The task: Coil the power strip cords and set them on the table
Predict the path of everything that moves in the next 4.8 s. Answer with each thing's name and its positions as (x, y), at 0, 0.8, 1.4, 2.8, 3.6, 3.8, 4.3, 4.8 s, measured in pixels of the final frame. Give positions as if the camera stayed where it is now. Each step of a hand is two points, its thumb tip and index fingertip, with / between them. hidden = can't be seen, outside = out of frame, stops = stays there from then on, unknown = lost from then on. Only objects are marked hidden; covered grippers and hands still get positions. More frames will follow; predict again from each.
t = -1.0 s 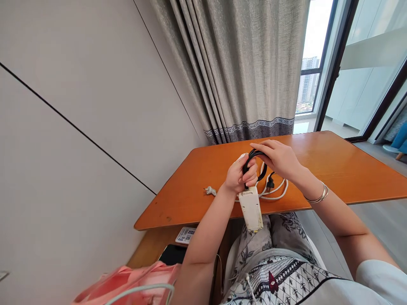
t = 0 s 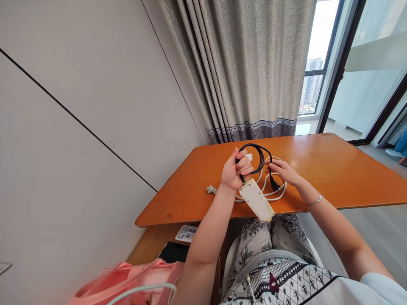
cream-yellow power strip with black cord: (256, 198) (255, 198) (253, 197) (257, 197) (265, 178) (268, 167) (269, 171) (269, 172)
left hand: (237, 147)/(236, 159) (261, 160)/(258, 171) (252, 150)/(255, 165) (244, 143)/(248, 159) (237, 148)/(239, 160) (249, 154)/(250, 165) (257, 160)/(256, 171) (260, 163)/(260, 163)
right hand: (268, 163)/(263, 165) (264, 172)/(263, 177) (269, 158)/(269, 153) (270, 175)/(267, 158) (275, 182)/(277, 168) (276, 156)/(282, 143) (275, 161)/(272, 160) (272, 163)/(273, 161)

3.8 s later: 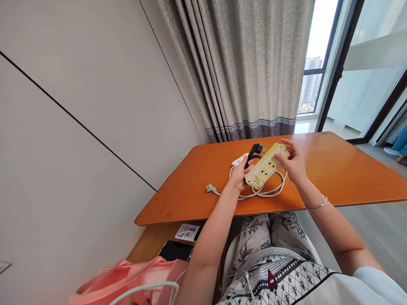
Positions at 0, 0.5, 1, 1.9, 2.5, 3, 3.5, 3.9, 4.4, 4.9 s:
cream-yellow power strip with black cord: (266, 166) (267, 170) (267, 171) (281, 152) (299, 145) stops
left hand: (247, 153)/(248, 164) (255, 159)/(255, 170) (258, 162)/(258, 162) (255, 167)/(258, 166) (263, 180)/(264, 178) (264, 182)/(266, 179) (264, 183)/(267, 181) (265, 183)/(267, 181) (265, 184)/(267, 183) (264, 180)/(265, 179)
right hand: (274, 155)/(280, 142) (273, 160)/(271, 159) (271, 162)/(271, 160) (287, 145)/(288, 145) (303, 141)/(308, 143) unknown

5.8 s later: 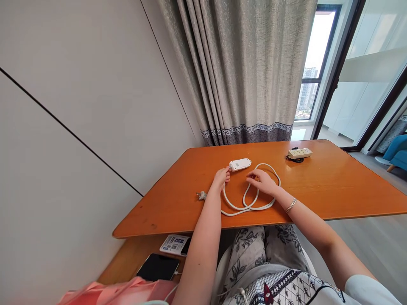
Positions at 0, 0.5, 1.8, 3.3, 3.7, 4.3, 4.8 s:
white power strip with white cord: (240, 164) (215, 154) (244, 170) (239, 167) (225, 168) (219, 168) (220, 168)
left hand: (230, 165)/(229, 171) (209, 164)/(209, 165) (251, 171)/(255, 176) (235, 166)/(237, 170) (219, 164)/(219, 170) (210, 163)/(210, 170) (211, 164)/(211, 170)
right hand: (247, 180)/(246, 178) (245, 196)/(249, 195) (254, 173)/(252, 174) (247, 185)/(251, 173) (249, 184)/(249, 184) (258, 184)/(263, 187) (266, 165)/(274, 172)

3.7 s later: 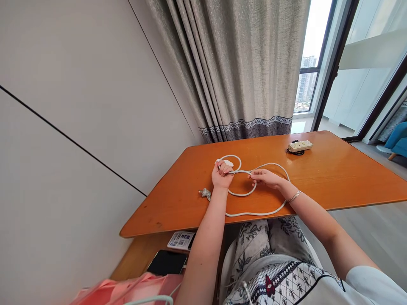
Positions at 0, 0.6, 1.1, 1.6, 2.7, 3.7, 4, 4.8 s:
white power strip with white cord: (225, 164) (219, 164) (219, 165) (240, 166) (240, 165) (233, 164) (240, 164) (252, 173)
left hand: (219, 161)/(219, 166) (209, 160)/(210, 167) (210, 161)/(210, 167) (242, 164)/(242, 172) (244, 164)/(249, 166) (231, 162)/(233, 166) (236, 165)/(236, 172) (252, 183)/(260, 187)
right hand: (250, 178)/(249, 179) (258, 178)/(263, 182) (265, 159)/(274, 165) (267, 154)/(271, 160) (242, 187)/(237, 176) (248, 186)/(259, 187) (260, 181)/(265, 179) (264, 173)/(263, 168)

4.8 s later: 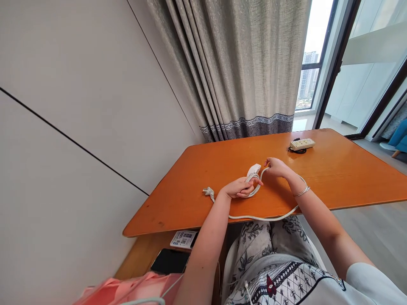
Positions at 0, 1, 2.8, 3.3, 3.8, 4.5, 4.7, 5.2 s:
white power strip with white cord: (254, 172) (231, 164) (246, 168) (238, 165) (238, 163) (243, 165) (235, 166) (231, 166)
left hand: (254, 183)/(261, 187) (237, 160)/(249, 160) (243, 165)/(242, 175) (231, 162)/(233, 170) (241, 164)/(245, 174) (241, 163)/(249, 170) (232, 161)/(238, 166) (229, 161)/(233, 168)
right hand: (266, 172)/(265, 167) (242, 183)/(241, 186) (257, 153)/(257, 159) (265, 155)/(263, 159) (248, 166)/(251, 168) (260, 160)/(263, 164) (268, 161)/(270, 164) (267, 159)/(267, 160)

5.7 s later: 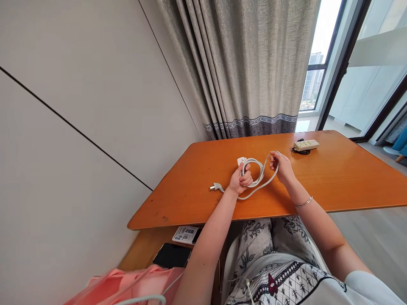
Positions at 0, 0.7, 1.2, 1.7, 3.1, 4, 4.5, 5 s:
white power strip with white cord: (244, 164) (249, 163) (243, 163) (242, 163) (244, 163) (246, 163) (251, 162) (229, 163)
left hand: (242, 161)/(245, 170) (250, 163)/(252, 180) (246, 164)/(249, 171) (244, 162)/(243, 170) (246, 166)/(247, 166) (251, 166)/(252, 168) (256, 174)/(258, 170) (237, 159)/(236, 160)
right hand: (272, 152)/(271, 153) (250, 176)/(253, 174) (241, 189)/(247, 185) (253, 169)/(251, 164) (259, 166)/(259, 163) (263, 154)/(266, 166) (261, 156)/(265, 168) (258, 160)/(250, 171)

